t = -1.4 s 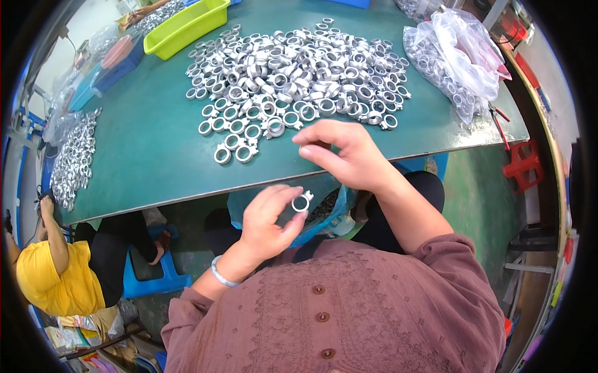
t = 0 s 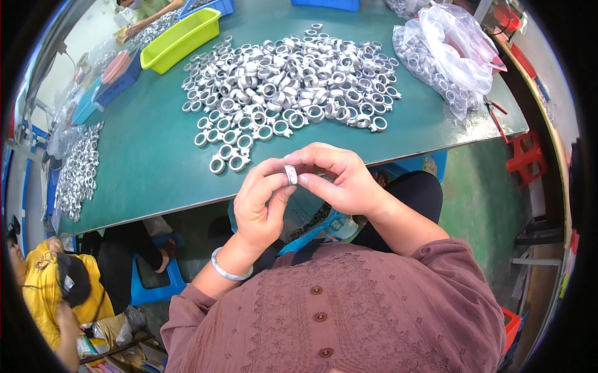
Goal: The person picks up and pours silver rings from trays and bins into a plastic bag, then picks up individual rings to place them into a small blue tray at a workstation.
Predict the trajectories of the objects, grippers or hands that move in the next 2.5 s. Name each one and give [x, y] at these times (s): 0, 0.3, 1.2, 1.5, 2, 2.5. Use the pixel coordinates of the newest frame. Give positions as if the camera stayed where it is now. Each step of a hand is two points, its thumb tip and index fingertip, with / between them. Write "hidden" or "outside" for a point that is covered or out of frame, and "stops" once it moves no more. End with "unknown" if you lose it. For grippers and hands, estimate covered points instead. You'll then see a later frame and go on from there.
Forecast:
left hand: [292, 186]/[289, 176] [292, 189]/[282, 173] [291, 191]/[273, 157] [293, 192]/[284, 166] [292, 193]/[280, 163] [293, 190]/[286, 166]
right hand: [302, 178]/[289, 164] [305, 180]/[294, 162] [307, 173]/[297, 165] [308, 174]/[298, 163] [309, 170]/[301, 165] [309, 171]/[303, 163]

